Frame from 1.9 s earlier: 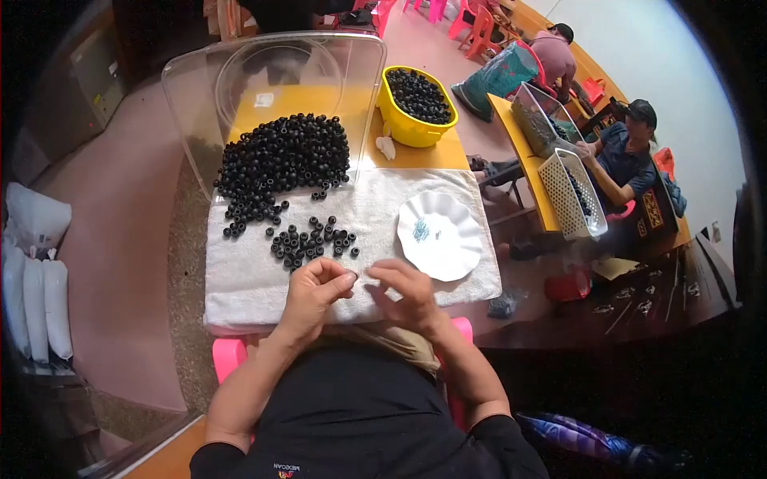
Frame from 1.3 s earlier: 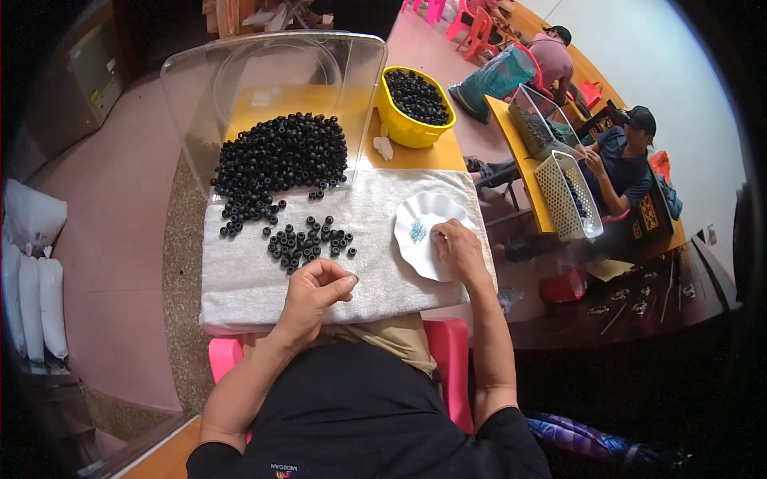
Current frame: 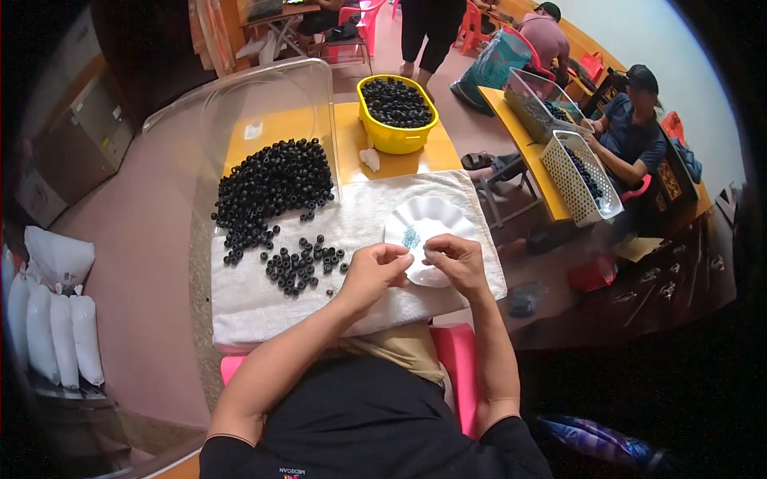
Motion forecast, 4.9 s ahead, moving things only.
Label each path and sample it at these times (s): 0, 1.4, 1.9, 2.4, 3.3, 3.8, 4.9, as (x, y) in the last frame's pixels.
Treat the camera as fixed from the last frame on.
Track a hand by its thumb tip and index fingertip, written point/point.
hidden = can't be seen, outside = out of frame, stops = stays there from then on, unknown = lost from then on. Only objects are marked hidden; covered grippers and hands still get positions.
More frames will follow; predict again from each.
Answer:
left hand: (409, 260)/(408, 261) (429, 246)/(427, 249) (430, 245)/(428, 250) (425, 245)/(425, 250) (428, 252)/(426, 257) (425, 254)/(423, 259) (428, 252)/(422, 249)

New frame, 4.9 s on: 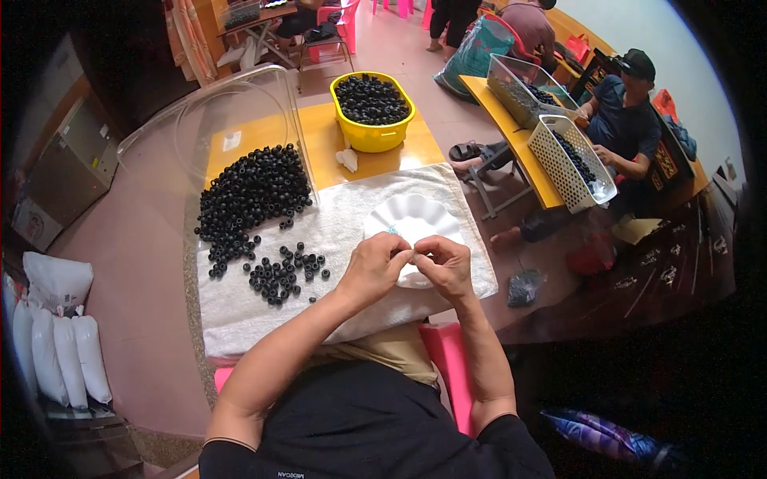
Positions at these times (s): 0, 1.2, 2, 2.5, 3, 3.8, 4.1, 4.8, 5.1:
pinch of tiny blue rings: hidden (401, 267) (338, 292) hidden hidden hidden hidden hidden hidden
left hand: (410, 252)/(404, 249) (398, 263)/(400, 273) (334, 295)/(335, 299) (338, 310)/(339, 310) (344, 325)/(345, 322) (340, 317)/(340, 316) (345, 304)/(341, 302) (332, 301)/(329, 298) (303, 303)/(303, 296)
right hand: (415, 258)/(415, 251) (410, 270)/(412, 267) (371, 288)/(368, 287) (363, 308)/(358, 299) (361, 322)/(356, 319) (369, 313)/(366, 307) (367, 305)/(363, 300) (381, 304)/(373, 297) (370, 301)/(364, 296)

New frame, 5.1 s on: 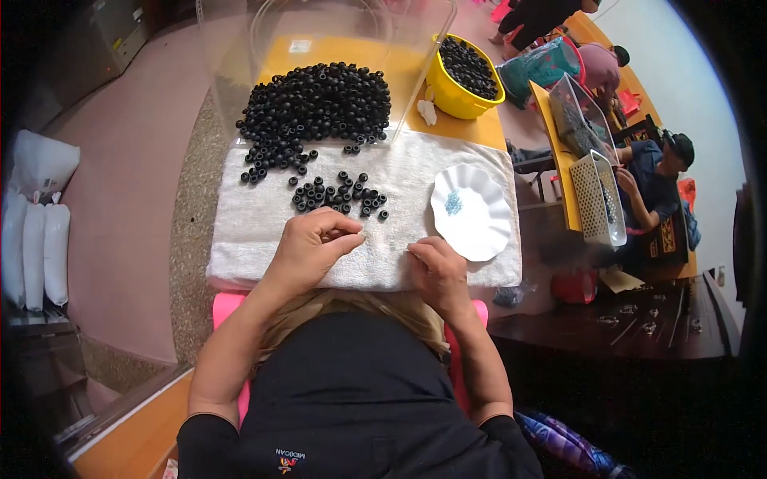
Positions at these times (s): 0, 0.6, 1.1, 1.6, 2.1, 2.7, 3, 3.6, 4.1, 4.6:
small black bead: (361, 239) (361, 239) (361, 239) (361, 239) (361, 239) (361, 239) (361, 239) (368, 242) (374, 244) (375, 247)
left hand: (357, 240)/(357, 232) (360, 256)/(360, 247) (381, 291)/(375, 279) (380, 288)/(375, 279) (380, 290)/(372, 279) (370, 272)/(362, 266) (365, 264)/(356, 257) (350, 240)/(340, 237) (359, 252)/(349, 248) (362, 256)/(353, 250)
right hand: (417, 256)/(415, 250) (418, 261)/(410, 249) (392, 284)/(387, 281) (392, 285)/(390, 284) (385, 280)/(382, 282) (378, 283)/(373, 265) (377, 273)/(369, 255) (372, 246)/(369, 237) (376, 249)/(379, 241) (380, 255)/(378, 245)

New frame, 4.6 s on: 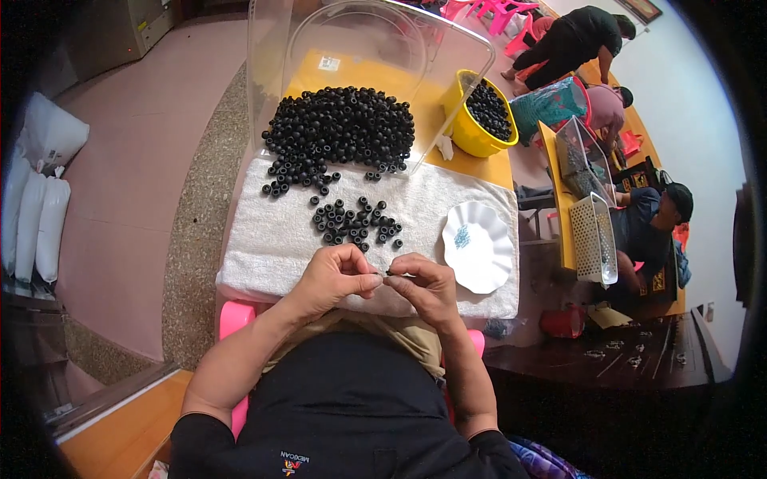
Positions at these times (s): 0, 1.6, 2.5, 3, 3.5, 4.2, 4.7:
left hand: (376, 281)/(367, 274) (382, 295)/(372, 282) (383, 288)/(370, 280) (381, 283)/(363, 277) (383, 287)/(369, 281) (379, 279)/(369, 277) (370, 261)/(360, 263)
right hand: (392, 281)/(391, 271) (389, 292)/(383, 283) (386, 293)/(390, 272) (386, 287)/(388, 274) (384, 291)/(390, 276) (513, 127)/(519, 117) (462, 214)/(463, 205)

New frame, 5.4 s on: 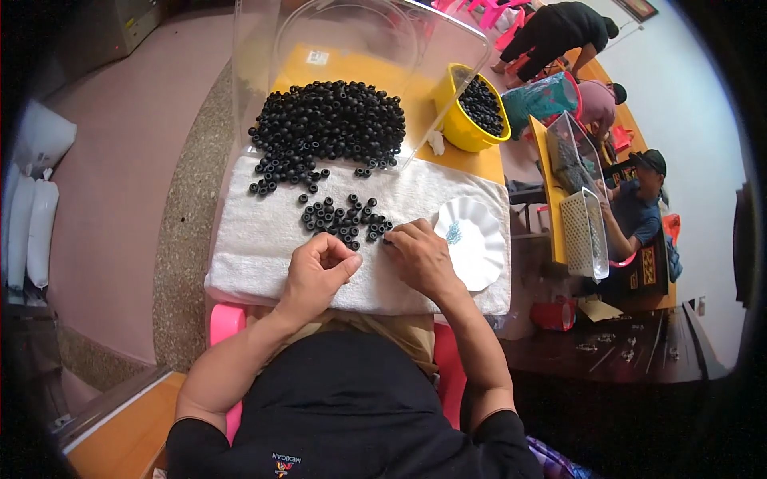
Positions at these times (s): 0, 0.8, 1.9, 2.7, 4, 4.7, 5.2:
left hand: (359, 260)/(348, 259) (367, 276)/(365, 266) (372, 281)/(369, 275) stops
right hand: (394, 249)/(391, 238) (372, 282)/(374, 269) (417, 282)/(415, 268) (399, 282)/(395, 272) (379, 296)/(382, 280) (384, 292)/(385, 279) (398, 232)/(395, 218)

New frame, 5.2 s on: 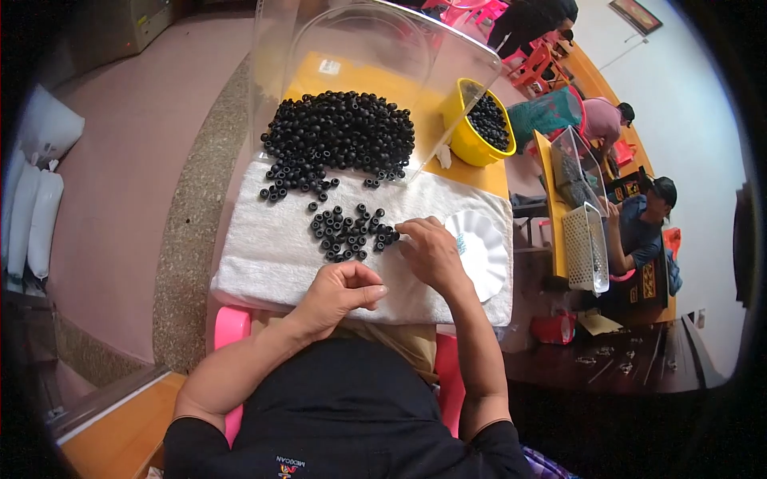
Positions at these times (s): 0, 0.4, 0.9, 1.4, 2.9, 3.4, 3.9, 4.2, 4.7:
left hand: (383, 290)/(380, 286) (387, 300)/(386, 294) (397, 312)/(395, 305) stops
right hand: (405, 243)/(402, 229) (401, 243)/(399, 231) (386, 242)/(384, 232) (362, 208)/(359, 200) (379, 208)/(374, 198) (385, 194)/(377, 179) (388, 194)/(379, 181) (391, 195)/(382, 183) (405, 193)/(397, 177)

